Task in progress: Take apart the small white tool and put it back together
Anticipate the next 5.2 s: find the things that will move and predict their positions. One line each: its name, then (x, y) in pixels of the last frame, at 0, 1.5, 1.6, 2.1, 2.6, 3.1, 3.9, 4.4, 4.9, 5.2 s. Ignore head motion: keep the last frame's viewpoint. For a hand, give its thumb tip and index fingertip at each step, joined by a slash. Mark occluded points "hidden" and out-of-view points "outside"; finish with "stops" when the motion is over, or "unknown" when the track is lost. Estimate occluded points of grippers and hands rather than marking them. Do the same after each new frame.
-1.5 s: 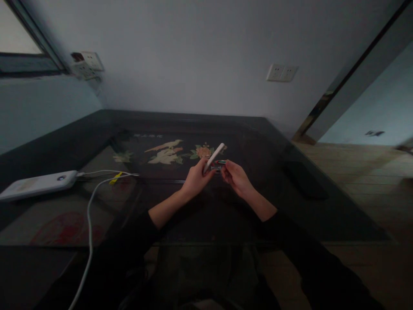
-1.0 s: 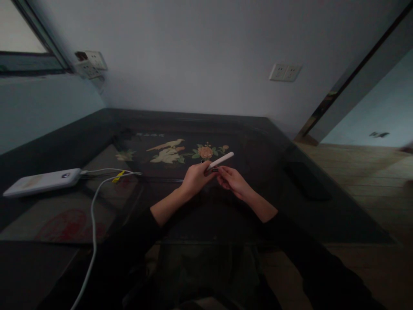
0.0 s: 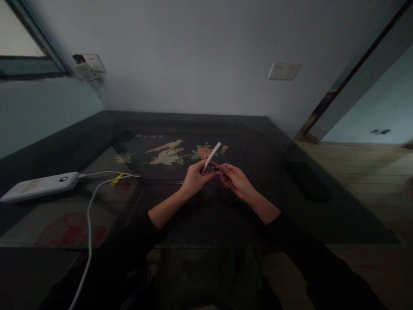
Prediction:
white tool handle: (211, 157) (208, 160) (209, 160) (208, 160) (212, 155) (221, 161) stops
small dark metal attachment: (217, 170) (221, 174) (222, 174) (222, 174) (231, 158) stops
left hand: (219, 173)/(216, 168) (222, 177)/(218, 172) (222, 177)/(218, 171) (222, 176)/(219, 171) (217, 167)/(217, 157) (222, 173)/(221, 179) (222, 174)/(219, 180) stops
right hand: (219, 166)/(220, 172) (227, 172)/(212, 176) (227, 172)/(212, 175) (228, 172)/(213, 175) (235, 158)/(225, 158) (236, 156)/(229, 159) (236, 156)/(230, 159) (236, 156)/(230, 159) (235, 156)/(232, 163) (235, 156)/(231, 162)

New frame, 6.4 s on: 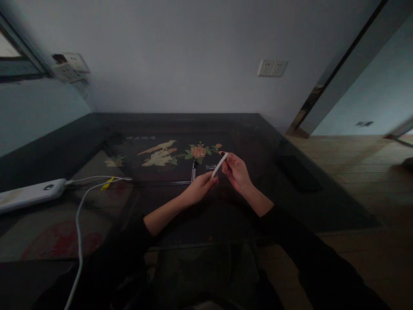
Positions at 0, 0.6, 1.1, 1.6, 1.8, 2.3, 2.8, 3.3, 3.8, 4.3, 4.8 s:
white tool handle: (219, 164) (214, 161) (214, 160) (219, 165) (218, 163) (214, 161) (219, 164) (214, 161) (212, 159) (213, 158) (219, 163)

